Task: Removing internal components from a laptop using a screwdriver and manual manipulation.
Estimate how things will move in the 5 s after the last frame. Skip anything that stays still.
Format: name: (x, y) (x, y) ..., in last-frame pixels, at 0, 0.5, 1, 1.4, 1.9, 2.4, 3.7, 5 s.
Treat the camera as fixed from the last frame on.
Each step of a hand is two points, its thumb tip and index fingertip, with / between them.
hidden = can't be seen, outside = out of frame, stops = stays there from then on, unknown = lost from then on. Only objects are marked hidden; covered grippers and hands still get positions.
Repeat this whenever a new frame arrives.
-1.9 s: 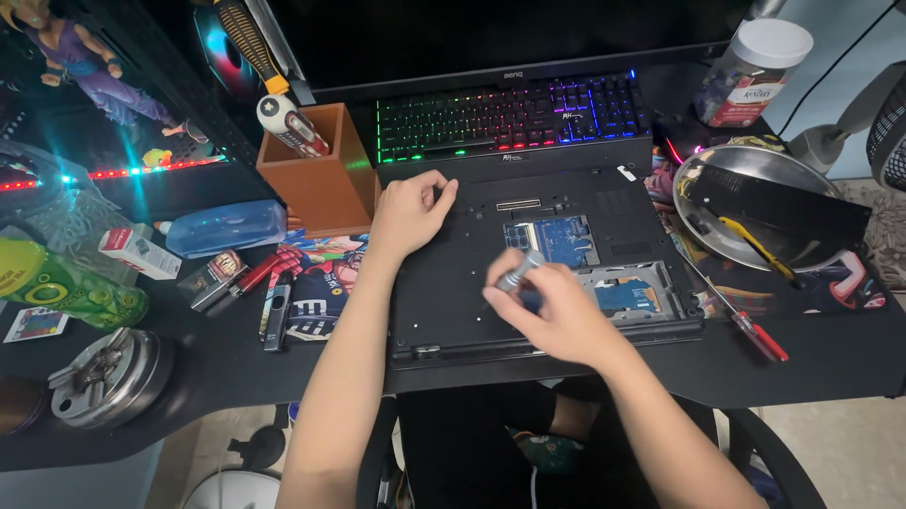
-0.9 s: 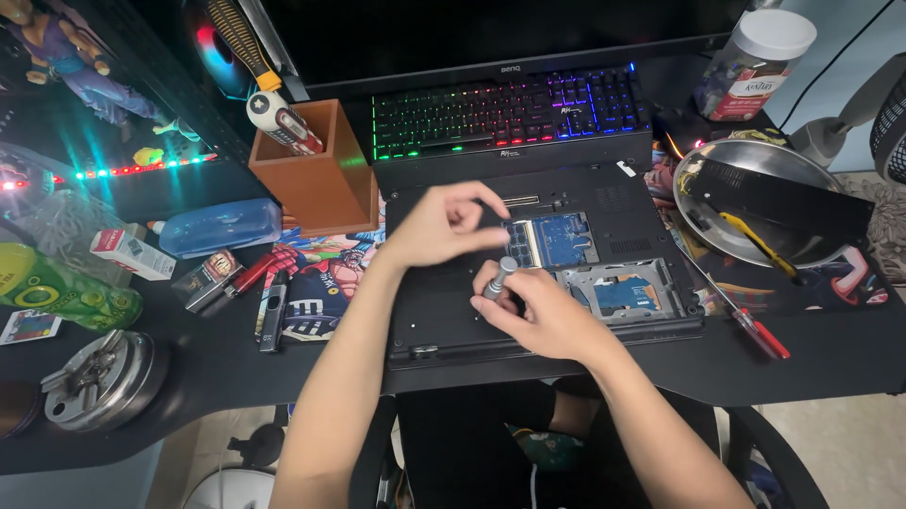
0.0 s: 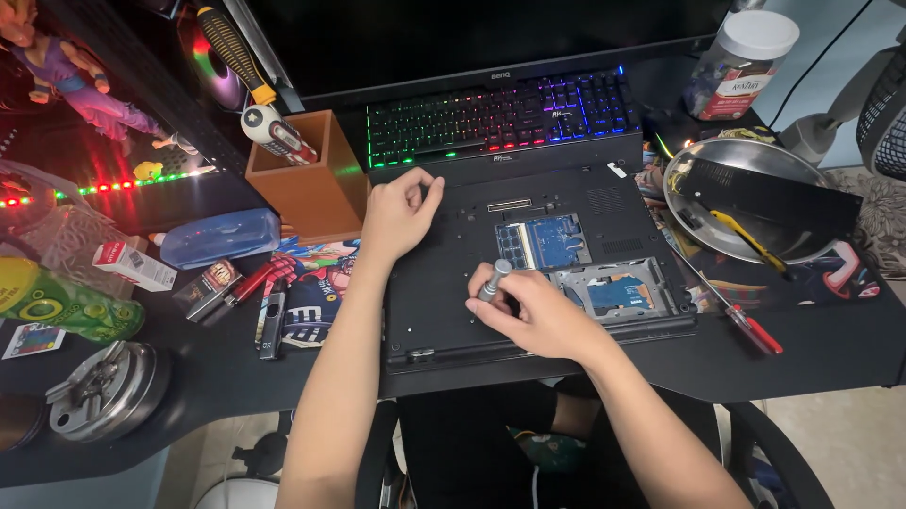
left hand: (438, 184)/(433, 192) (439, 185)/(436, 195) (438, 186)/(437, 197) (438, 186)/(437, 197) (439, 187)/(437, 198) (438, 186)/(438, 198) (449, 181)/(451, 176) (435, 185)/(432, 190)

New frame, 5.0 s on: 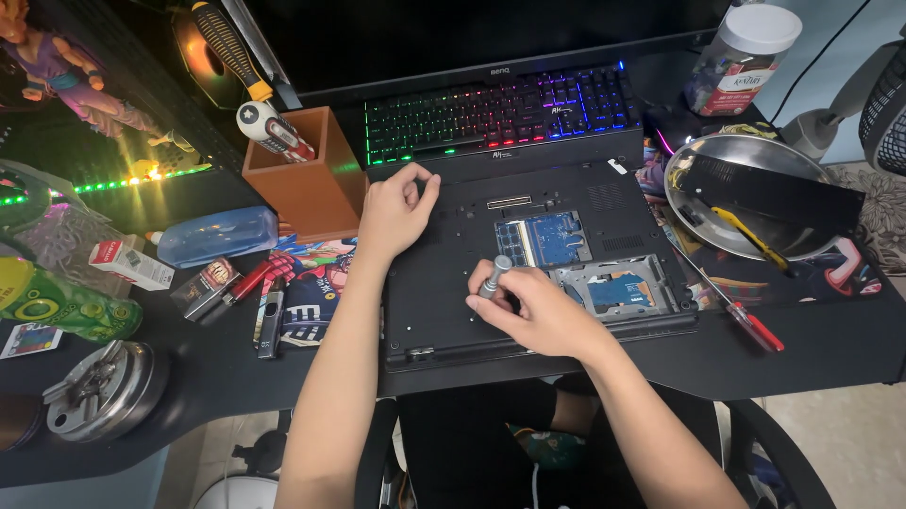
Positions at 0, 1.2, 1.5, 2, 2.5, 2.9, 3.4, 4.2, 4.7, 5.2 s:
silver precision screwdriver: (490, 284) (491, 225) (488, 236) stops
left hand: (434, 182)/(432, 187) (441, 185)/(436, 189) (467, 204)/(471, 196) (500, 240)/(503, 213) (433, 184)/(433, 181) stops
right hand: (477, 306)/(479, 311) (474, 241)/(468, 232) (474, 256)/(470, 250) (469, 259)/(467, 261) stops

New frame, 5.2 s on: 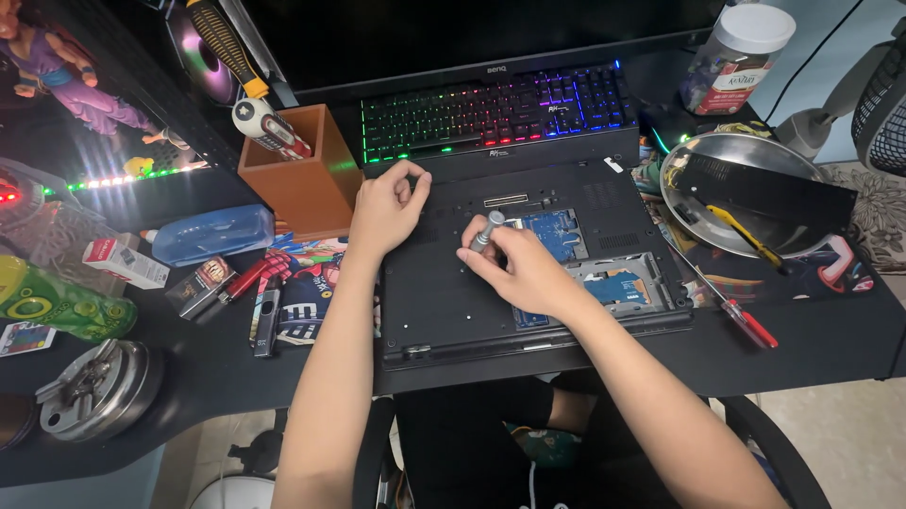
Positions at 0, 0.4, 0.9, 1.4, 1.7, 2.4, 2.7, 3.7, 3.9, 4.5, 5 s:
silver precision screwdriver: (481, 239) (482, 240) (482, 240) (485, 233) (441, 230) (401, 235) (400, 238) (394, 246) stops
left hand: (425, 181)/(425, 184) (424, 181)/(424, 183) (423, 181)/(424, 181) (424, 180)/(424, 182) (424, 175)/(429, 171) (402, 203)/(416, 148) (399, 224)/(418, 149) (411, 177)/(424, 159) (417, 183)/(434, 172) stops
right hand: (467, 257)/(465, 257) (467, 256)/(463, 257) (467, 258)/(463, 259) (469, 250)/(463, 248) (425, 249)/(427, 247) (388, 250)/(389, 251) (389, 254)/(395, 259) (383, 260)/(389, 266) stops

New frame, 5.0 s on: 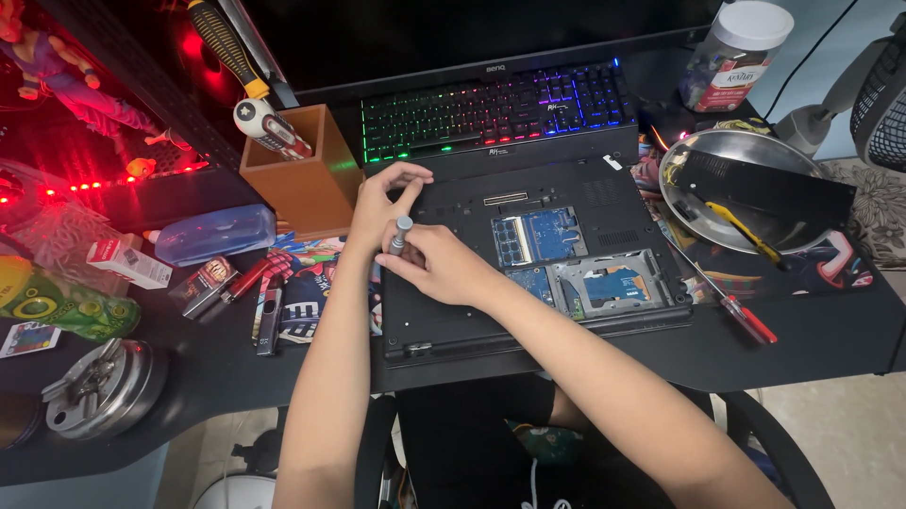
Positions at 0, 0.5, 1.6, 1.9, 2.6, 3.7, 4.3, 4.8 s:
silver precision screwdriver: (396, 243) (397, 243) (397, 243) (397, 242) (397, 243) (397, 243) (408, 260) (419, 280)
right hand: (387, 260)/(386, 261) (387, 260)/(386, 261) (388, 259)/(387, 259) (388, 259)/(387, 260) (387, 259)/(387, 259) (387, 260)/(386, 259) (386, 282)/(391, 283) (402, 304)/(414, 310)

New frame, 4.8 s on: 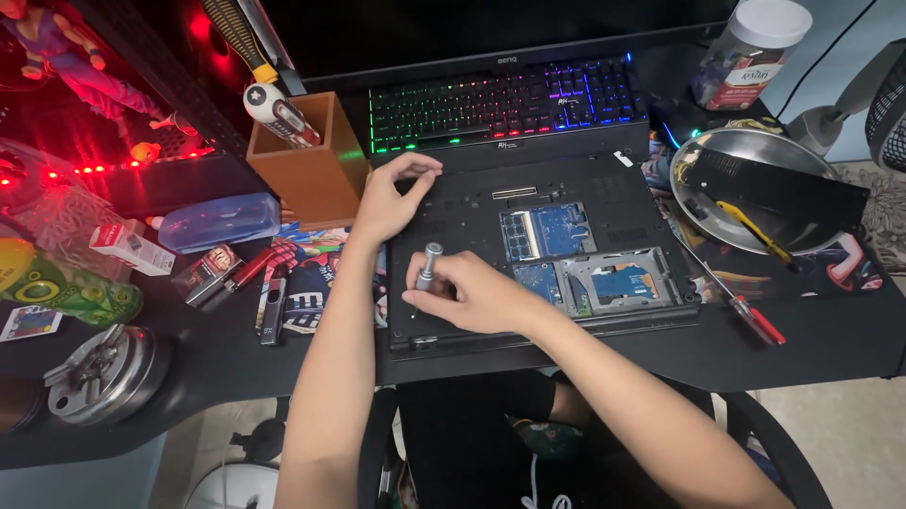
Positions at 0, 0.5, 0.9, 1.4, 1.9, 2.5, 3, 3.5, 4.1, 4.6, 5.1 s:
left hand: (431, 175)/(441, 164) (423, 278)/(485, 175) (442, 181)/(445, 149) (434, 179)/(442, 163) stops

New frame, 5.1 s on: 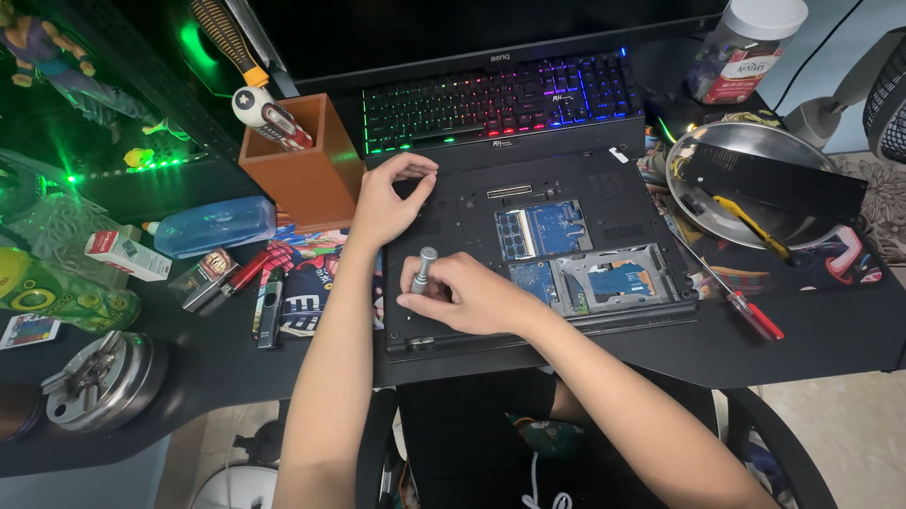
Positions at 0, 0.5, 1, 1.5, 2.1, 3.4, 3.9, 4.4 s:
silver precision screwdriver: (420, 279) (430, 261) (498, 266) (492, 272) stops
right hand: (404, 301)/(417, 310) (411, 279)/(414, 284) (480, 283)/(476, 287) (476, 292)/(477, 299) stops

